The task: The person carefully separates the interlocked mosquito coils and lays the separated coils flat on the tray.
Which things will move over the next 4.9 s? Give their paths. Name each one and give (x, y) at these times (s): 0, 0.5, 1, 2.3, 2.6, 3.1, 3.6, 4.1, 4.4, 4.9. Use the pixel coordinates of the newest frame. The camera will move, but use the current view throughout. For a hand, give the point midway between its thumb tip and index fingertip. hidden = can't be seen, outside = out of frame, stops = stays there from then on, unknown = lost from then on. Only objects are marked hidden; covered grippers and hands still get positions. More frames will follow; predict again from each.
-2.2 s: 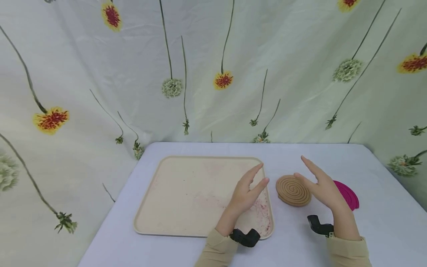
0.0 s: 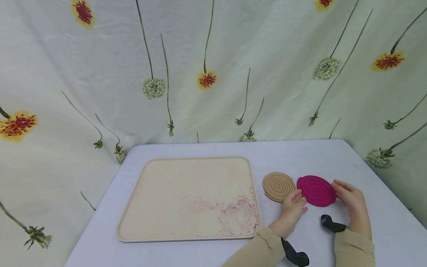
pink spiral mosquito coil: (316, 191) (316, 191) (320, 189) (252, 169) (245, 170) (240, 172) stops
pink spiral mosquito coil: (316, 191) (316, 191) (320, 189) (252, 169) (245, 170) (240, 172) stops
left hand: (295, 194) (296, 194) (297, 194) (226, 168) (219, 168) (219, 166) (228, 162) (230, 166) stops
right hand: (323, 182) (324, 186) (324, 183) (259, 160) (249, 165) (243, 165) (233, 164) stops

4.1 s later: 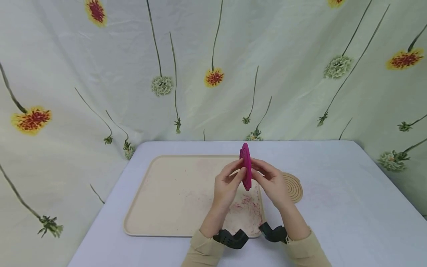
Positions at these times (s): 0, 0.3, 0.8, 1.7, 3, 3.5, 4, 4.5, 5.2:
left hand: (235, 164) (234, 164) (235, 166) (235, 171) (235, 173) (229, 168) (219, 166) (225, 167) (233, 169)
right hand: (241, 165) (239, 165) (239, 165) (239, 168) (241, 165) (247, 162) (249, 161) (245, 166) (240, 168)

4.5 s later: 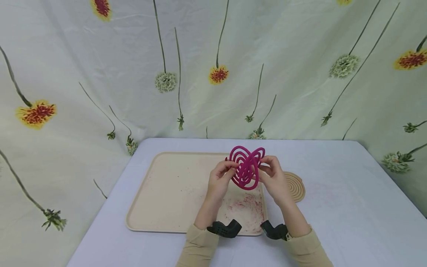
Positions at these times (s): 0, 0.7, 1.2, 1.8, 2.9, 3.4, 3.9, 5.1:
left hand: (228, 165) (236, 167) (237, 170) (239, 172) (233, 166) (233, 166) (231, 165) (224, 165)
right hand: (248, 164) (244, 166) (240, 171) (243, 172) (247, 166) (249, 165) (251, 164) (256, 169)

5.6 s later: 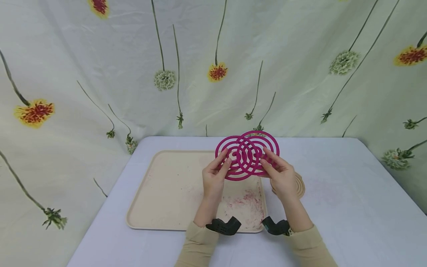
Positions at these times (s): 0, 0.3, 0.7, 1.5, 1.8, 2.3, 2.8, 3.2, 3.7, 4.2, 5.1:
pink spiral mosquito coil: (235, 158) (235, 169) (236, 170) (236, 160) (238, 179) (236, 168) (238, 155) (239, 178) (239, 171) (238, 156) (235, 166)
pink spiral mosquito coil: (258, 154) (255, 160) (258, 163) (260, 153) (258, 172) (260, 167) (256, 156) (257, 181) (259, 174) (258, 158) (256, 167)
left hand: (220, 154) (220, 163) (221, 163) (223, 161) (227, 175) (225, 163) (221, 154) (225, 170) (225, 165) (221, 157) (222, 165)
right hand: (255, 154) (251, 161) (253, 169) (254, 157) (255, 173) (253, 164) (252, 155) (250, 170) (253, 163) (257, 152) (251, 160)

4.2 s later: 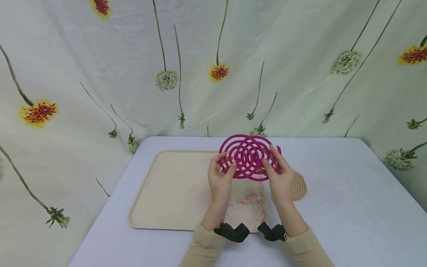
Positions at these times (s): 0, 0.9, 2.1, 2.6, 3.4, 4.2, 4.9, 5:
pink spiral mosquito coil: (239, 156) (236, 166) (236, 168) (242, 155) (237, 173) (239, 155) (234, 161) (233, 156)
pink spiral mosquito coil: (259, 158) (258, 167) (257, 169) (261, 155) (254, 173) (258, 154) (259, 163) (258, 157)
left hand: (222, 157) (223, 165) (222, 161) (225, 154) (222, 170) (224, 157) (222, 159) (221, 155)
right hand: (258, 152) (252, 160) (251, 163) (261, 150) (250, 171) (254, 156) (253, 162) (255, 157)

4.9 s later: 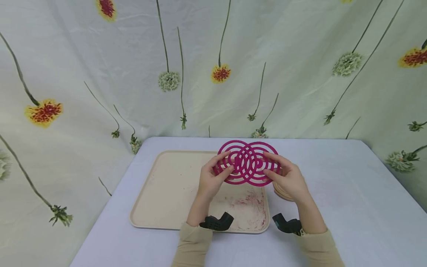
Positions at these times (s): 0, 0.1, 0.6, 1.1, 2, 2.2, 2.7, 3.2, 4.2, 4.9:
pink spiral mosquito coil: (236, 162) (234, 156) (240, 159) (240, 173) (223, 160) (218, 160) (207, 160) (209, 164) (209, 172) (214, 171)
pink spiral mosquito coil: (260, 163) (260, 158) (262, 157) (264, 168) (260, 162) (254, 163) (250, 166) (246, 169) stops
left hand: (223, 159) (222, 156) (227, 158) (223, 165) (205, 156) (199, 155) (188, 155) (191, 159) (194, 169) (190, 171)
right hand: (255, 162) (256, 158) (259, 158) (261, 163) (266, 154) (264, 154) (256, 164) (256, 162) (252, 169) (249, 172)

